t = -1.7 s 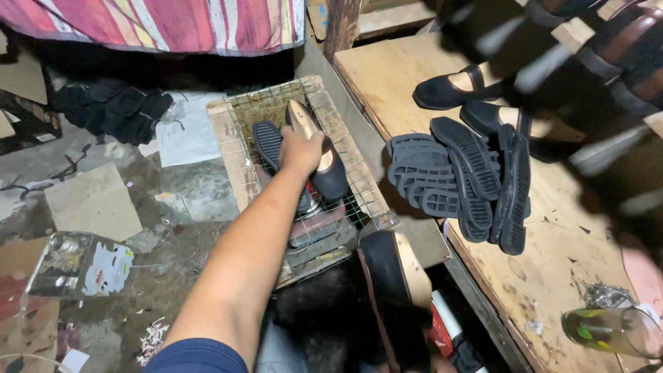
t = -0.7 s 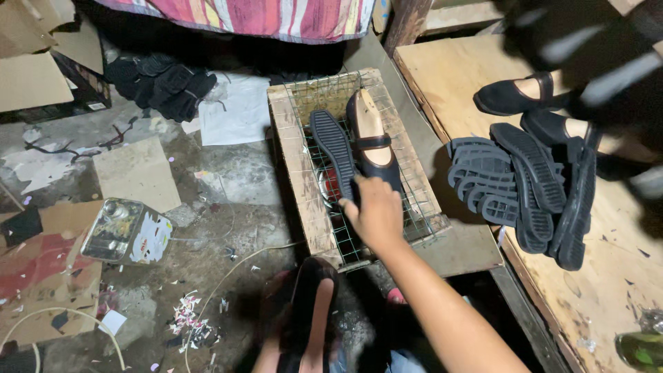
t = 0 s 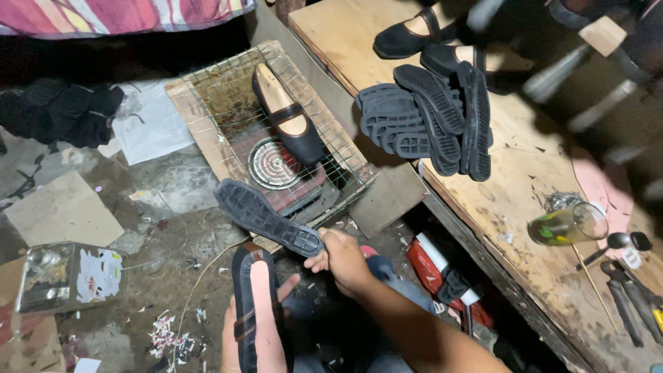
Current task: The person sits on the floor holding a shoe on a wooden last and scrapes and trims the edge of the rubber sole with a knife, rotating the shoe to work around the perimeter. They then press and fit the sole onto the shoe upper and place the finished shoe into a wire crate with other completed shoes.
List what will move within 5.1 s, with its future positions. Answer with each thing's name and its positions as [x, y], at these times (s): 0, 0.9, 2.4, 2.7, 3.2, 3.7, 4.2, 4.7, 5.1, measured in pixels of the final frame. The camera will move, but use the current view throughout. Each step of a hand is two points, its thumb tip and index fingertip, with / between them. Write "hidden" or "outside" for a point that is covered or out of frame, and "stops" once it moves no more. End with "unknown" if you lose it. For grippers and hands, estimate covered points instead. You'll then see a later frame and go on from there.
black strap shoe on last with pink underside: [258, 311] [272, 306] [279, 310] [275, 311] outside outside [236, 357] [245, 366] [217, 365]
black ribbed rubber sole: [267, 218] [269, 222] [269, 222] [269, 222] [257, 216] [361, 318] [402, 368] outside outside
black ribbed rubber sole: [479, 124] [480, 121] [232, 102] [245, 129] [257, 164] stops
left hand: [234, 289]/[263, 273] [244, 282]/[279, 259] [245, 287]/[283, 268] [248, 290]/[287, 273] [203, 342]/[261, 320] outside/[134, 351] [230, 343]/[217, 289] [219, 359]/[234, 302] outside/[225, 317]
right hand: [320, 227]/[306, 235] [491, 133]/[498, 129] [234, 117]/[247, 106] [249, 165]/[264, 147] [274, 236]/[272, 204] [362, 319]/[337, 295] [400, 367]/[368, 335] outside/[321, 350] [306, 357]/[302, 338]

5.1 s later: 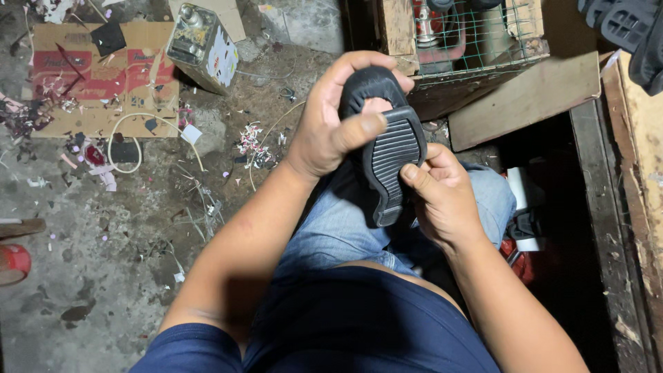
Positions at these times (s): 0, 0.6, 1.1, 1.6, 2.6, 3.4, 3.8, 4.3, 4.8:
black strap shoe on last with pink underside: [368, 104] [370, 104] [366, 103] [364, 107] [329, 122] [322, 184] [318, 189] [322, 192] [332, 190]
black ribbed rubber sole: [393, 163] [391, 155] [389, 154] [386, 155] [341, 101] [325, 207] [325, 208] [332, 208] [342, 211]
left hand: [378, 119]/[386, 71] [397, 131]/[397, 79] [396, 126]/[396, 81] [392, 121]/[395, 79] [300, 39]/[306, 47] [273, 235]/[290, 200] [277, 242]/[294, 206] [288, 242]/[310, 203] [334, 171]/[348, 166]
right hand: [408, 169]/[409, 155] [406, 163]/[406, 145] [406, 161]/[406, 146] [404, 165]/[402, 149] [395, 148]/[388, 145] [396, 198]/[398, 189] [392, 192]/[394, 180] [387, 190]/[390, 179] [400, 176]/[402, 161]

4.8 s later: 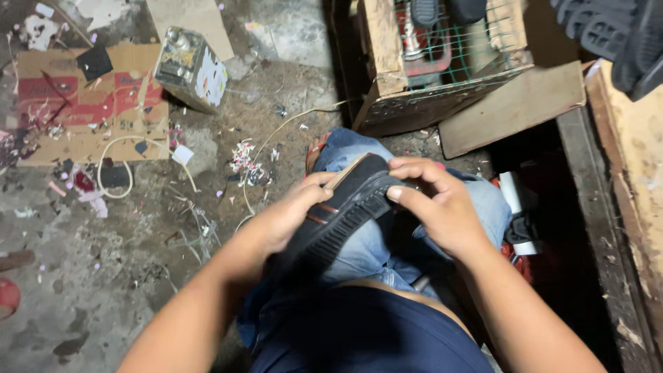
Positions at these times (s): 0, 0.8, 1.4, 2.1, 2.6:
black strap shoe on last with pink underside: [326, 210] [344, 201] [347, 205] [347, 205] [407, 198]
black ribbed rubber sole: [338, 231] [348, 245] [351, 246] [349, 248] [423, 219]
left hand: [327, 191]/[341, 184] [354, 153]/[374, 164] [358, 164]/[373, 173] [366, 241]/[355, 160] [428, 220]/[420, 168]
right hand: [393, 194]/[394, 179] [380, 227]/[389, 200] [383, 227]/[393, 206] [373, 249]/[396, 219] [433, 221]/[436, 178]

